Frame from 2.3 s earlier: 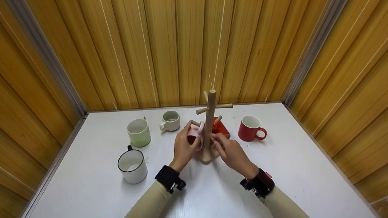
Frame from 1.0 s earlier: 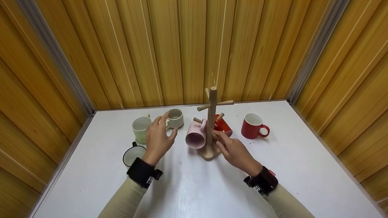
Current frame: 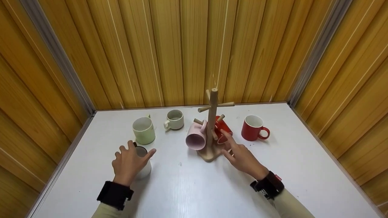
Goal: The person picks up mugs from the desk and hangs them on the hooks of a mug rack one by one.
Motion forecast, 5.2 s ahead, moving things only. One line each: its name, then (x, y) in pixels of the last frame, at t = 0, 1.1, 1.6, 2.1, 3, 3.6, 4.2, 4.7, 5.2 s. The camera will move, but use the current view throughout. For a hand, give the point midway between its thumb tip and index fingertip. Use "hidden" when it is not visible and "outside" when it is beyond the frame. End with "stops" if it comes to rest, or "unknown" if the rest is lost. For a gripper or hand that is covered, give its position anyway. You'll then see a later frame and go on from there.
white ribbed mug with black handle: (141, 161) (139, 159) (143, 148) (160, 147) (196, 151) (207, 154) (209, 154) (212, 154) (218, 151)
left hand: (146, 149) (144, 153) (153, 145) (166, 144) (203, 153) (213, 156) (214, 156) stops

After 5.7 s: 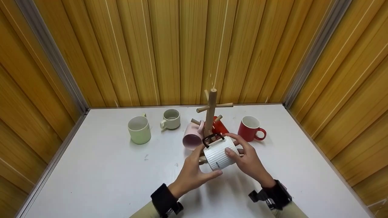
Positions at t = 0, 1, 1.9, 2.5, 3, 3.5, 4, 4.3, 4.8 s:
left hand: (219, 157) (222, 155) (218, 155) (217, 154) (216, 155) (215, 154) (213, 153) (211, 152) (209, 151)

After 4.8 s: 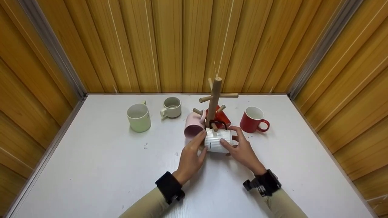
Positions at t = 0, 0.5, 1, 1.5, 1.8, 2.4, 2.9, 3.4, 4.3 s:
left hand: (210, 142) (209, 140) (209, 141) (209, 141) (209, 141) (210, 132) (213, 123) stops
right hand: (227, 136) (225, 137) (225, 138) (228, 137) (229, 138) (230, 139) (232, 140) (233, 140) (235, 122)

